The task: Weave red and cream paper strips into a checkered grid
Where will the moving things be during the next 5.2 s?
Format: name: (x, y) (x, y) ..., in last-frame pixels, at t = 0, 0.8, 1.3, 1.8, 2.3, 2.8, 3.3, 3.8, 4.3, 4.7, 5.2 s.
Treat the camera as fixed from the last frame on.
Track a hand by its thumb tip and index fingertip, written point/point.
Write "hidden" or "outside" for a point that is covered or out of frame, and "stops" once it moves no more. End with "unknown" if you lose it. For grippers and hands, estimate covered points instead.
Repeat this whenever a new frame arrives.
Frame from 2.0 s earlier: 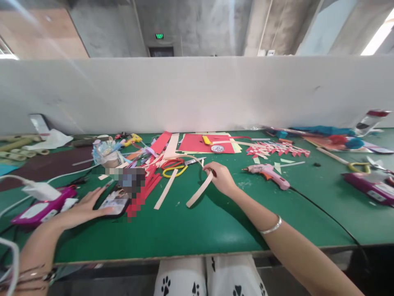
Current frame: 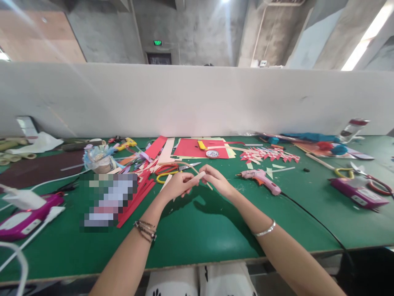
cream paper strips held together: (195, 180) (195, 181) (194, 178) (194, 173) (193, 171) (190, 169) (194, 171) (194, 172) (191, 168) (187, 164) (188, 160)
left hand: (200, 180)/(195, 187) (196, 182)/(192, 187) (194, 179)/(190, 183) (190, 172)/(189, 173) (189, 168)/(188, 173) (180, 163)/(182, 164) (194, 172)/(195, 173) (195, 172)/(194, 178) (181, 164)/(184, 169) (171, 160)/(174, 163) (169, 158)/(172, 160)
right hand: (203, 176)/(202, 176) (197, 182)/(195, 183) (196, 179)/(197, 180) (197, 178)/(198, 180) (198, 178)/(198, 182) (199, 176)/(195, 181) (198, 176)/(196, 183) (198, 176)/(197, 184) (199, 179)/(196, 180) (203, 169)/(204, 172) (210, 161)/(209, 164)

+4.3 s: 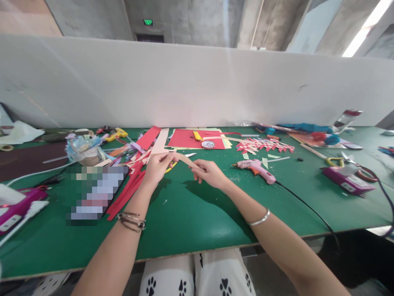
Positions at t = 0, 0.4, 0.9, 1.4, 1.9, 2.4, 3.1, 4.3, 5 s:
cream paper strips held together: (184, 159) (180, 155) (181, 150) (184, 150) (188, 162) (188, 168) stops
left hand: (174, 154)/(177, 160) (163, 151)/(166, 154) (161, 148)/(164, 150) (163, 149)/(164, 151) (191, 166)/(191, 155) (191, 171)/(187, 176) (179, 173)/(192, 171) (180, 173)/(194, 168) (189, 175)/(192, 169)
right hand: (192, 170)/(190, 171) (197, 160)/(198, 162) (204, 151)/(203, 154) (208, 149)/(208, 157) (199, 160)/(200, 168) (195, 164)/(196, 171) stops

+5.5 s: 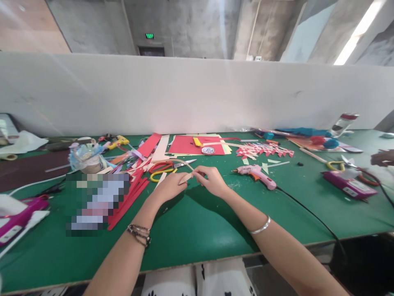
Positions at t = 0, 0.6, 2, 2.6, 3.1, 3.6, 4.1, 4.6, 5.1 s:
cream paper strips held together: (186, 178) (186, 178) (185, 178) (185, 179) (185, 179) (185, 179) (185, 180) (187, 177) (185, 169)
left hand: (185, 184)/(187, 185) (192, 182)/(191, 181) (187, 183)/(191, 184) (186, 186)/(190, 186) (180, 189)/(191, 184) (177, 188)/(190, 174) (177, 187)/(191, 174) (190, 175)/(187, 185) (184, 169)/(185, 175)
right hand: (194, 173)/(193, 179) (194, 174)/(193, 179) (194, 173)/(194, 178) (194, 174)/(194, 179) (194, 174)/(194, 180) (194, 174)/(194, 180) (194, 174)/(194, 179) (194, 174)/(191, 178) (191, 187)/(182, 173)

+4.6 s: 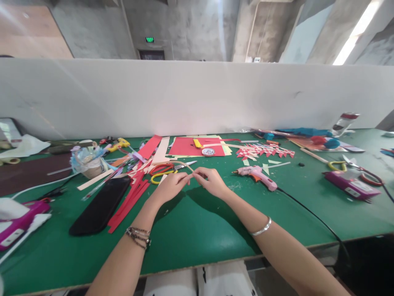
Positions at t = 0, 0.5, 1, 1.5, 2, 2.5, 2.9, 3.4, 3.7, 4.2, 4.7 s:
cream paper strips held together: (187, 178) (186, 171) (188, 172) (189, 172) (189, 173) (186, 172) (188, 178) (188, 178) (189, 177) (188, 178) (191, 174)
left hand: (190, 176)/(187, 187) (185, 171)/(186, 177) (187, 174)/(185, 183) (188, 174)/(185, 183) (188, 174)/(186, 183) (185, 173)/(183, 182) (191, 178)/(188, 189) (191, 178)/(185, 189) (191, 177)/(186, 189) (192, 176)/(188, 188) (188, 175)/(182, 186)
right hand: (194, 175)/(191, 179) (192, 189)/(182, 175) (198, 192)/(181, 189) (199, 190)/(179, 183) (198, 191)/(178, 185) (196, 189)/(180, 183) (191, 173)/(196, 186) (190, 172)/(196, 188) (191, 171)/(195, 188) (190, 172)/(190, 189) (199, 163)/(204, 180)

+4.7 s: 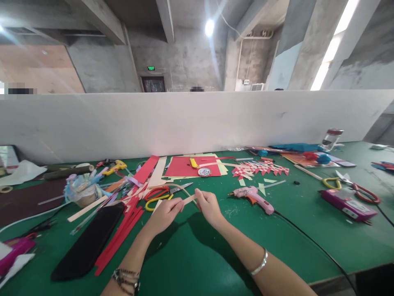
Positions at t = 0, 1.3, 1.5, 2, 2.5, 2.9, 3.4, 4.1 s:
cream paper strips held together: (187, 201) (189, 205) (189, 206) (188, 206) (188, 203) (189, 202) (189, 195) (185, 209)
left hand: (185, 202)/(179, 214) (191, 204)/(189, 215) (192, 205)/(189, 217) (191, 205)/(187, 216) (188, 202)/(186, 213) (186, 201)/(185, 211) (179, 194)/(177, 203) (186, 203)/(187, 201)
right hand: (195, 189)/(200, 207) (194, 193)/(196, 209) (191, 196)/(192, 213) (193, 193)/(194, 214) (196, 190)/(200, 212) (199, 188)/(201, 209) (210, 184)/(205, 201) (190, 198)/(193, 217)

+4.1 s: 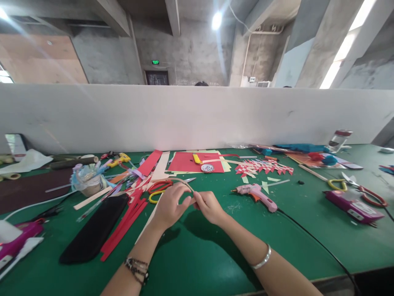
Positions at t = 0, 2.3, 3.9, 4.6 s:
cream paper strips held together: (191, 201) (163, 237) (173, 238) (173, 238)
left hand: (190, 196)/(192, 194) (128, 203)/(116, 191) (191, 221)/(190, 228) (192, 229)/(191, 237)
right hand: (195, 191)/(196, 210) (185, 212)/(193, 222) unknown

